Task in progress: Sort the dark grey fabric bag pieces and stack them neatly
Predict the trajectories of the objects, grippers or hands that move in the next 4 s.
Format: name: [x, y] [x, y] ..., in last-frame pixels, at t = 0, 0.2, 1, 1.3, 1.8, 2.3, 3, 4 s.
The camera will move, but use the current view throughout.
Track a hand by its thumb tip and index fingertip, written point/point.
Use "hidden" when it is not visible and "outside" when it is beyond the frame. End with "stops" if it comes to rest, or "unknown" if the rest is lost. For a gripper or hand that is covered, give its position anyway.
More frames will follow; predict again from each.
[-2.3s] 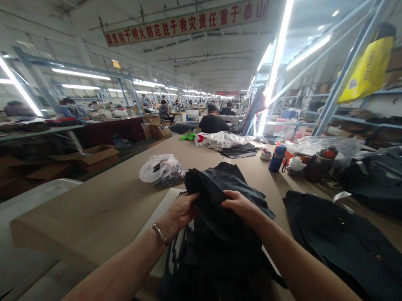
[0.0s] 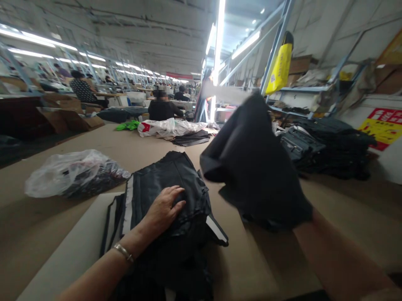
dark grey fabric bag piece: [165, 191] [165, 191] [165, 191] [163, 197] [159, 196] [152, 204] [123, 196] [155, 215]
left hand: [185, 202]/[185, 192] [185, 205]/[184, 194] [135, 191]/[137, 191] [122, 218]/[123, 216] [105, 215]/[106, 219] [125, 207]/[126, 210] [161, 206]/[164, 202] unknown

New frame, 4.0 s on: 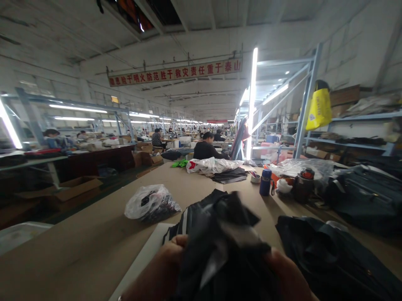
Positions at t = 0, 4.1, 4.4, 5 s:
dark grey fabric bag piece: [223, 251] hidden hidden [329, 269]

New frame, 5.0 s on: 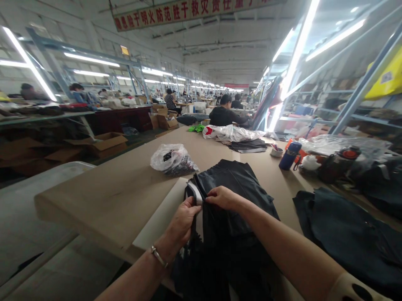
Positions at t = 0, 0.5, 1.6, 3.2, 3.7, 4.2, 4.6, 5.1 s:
dark grey fabric bag piece: [232, 196] [217, 203] [225, 238] hidden hidden [348, 232] stops
dark grey fabric bag piece: hidden hidden [256, 188] [256, 188] [236, 200] [235, 202] [233, 201] [235, 207]
left hand: [207, 208]/[205, 199] [198, 193]/[198, 191] [217, 192]/[206, 196] [191, 189]/[188, 189] [201, 207]/[201, 207] [194, 217]/[197, 208] [195, 218]/[197, 213] [210, 201]/[211, 202]
right hand: [207, 201]/[209, 203] [214, 200]/[213, 196] [256, 300]/outside unknown

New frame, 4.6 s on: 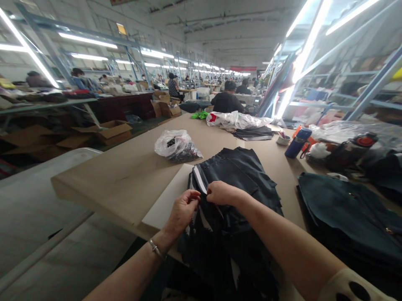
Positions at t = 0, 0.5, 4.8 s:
left hand: [199, 200]/[201, 196] [214, 183]/[215, 185] [182, 188]/[177, 189]
right hand: [210, 199]/[210, 199] [221, 206]/[228, 204] unknown

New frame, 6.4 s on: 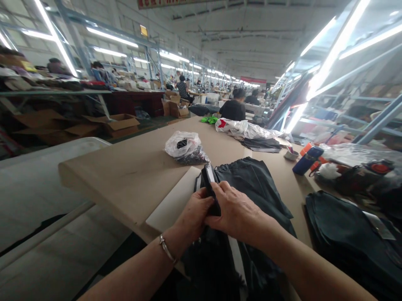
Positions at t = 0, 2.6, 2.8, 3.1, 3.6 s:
dark grey fabric bag piece: [242, 209] [281, 251] [384, 241] outside outside
left hand: [222, 198]/[221, 192] [220, 183]/[219, 178] [220, 187]/[219, 185] [215, 188]/[213, 187] [209, 203]/[207, 198]
right hand: [211, 216]/[209, 189] [304, 186]/[294, 193] [373, 193]/[362, 210] outside [358, 206]/[353, 202]

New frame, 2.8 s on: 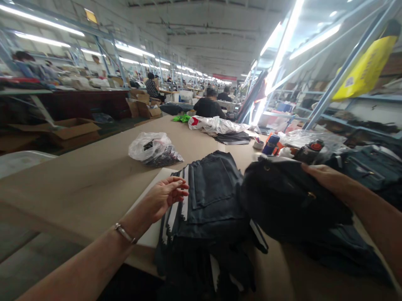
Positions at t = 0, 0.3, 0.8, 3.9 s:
dark grey fabric bag piece: [292, 199] [329, 183] [308, 208] [308, 208]
dark grey fabric bag piece: [214, 188] [214, 188] [214, 188] [177, 256]
left hand: [183, 184]/[183, 182] [181, 186]/[179, 185] [177, 202]/[176, 197] unknown
right hand: [300, 166]/[295, 181] [347, 155]/[339, 163] [294, 179]/[292, 176] [191, 205]/[188, 202]

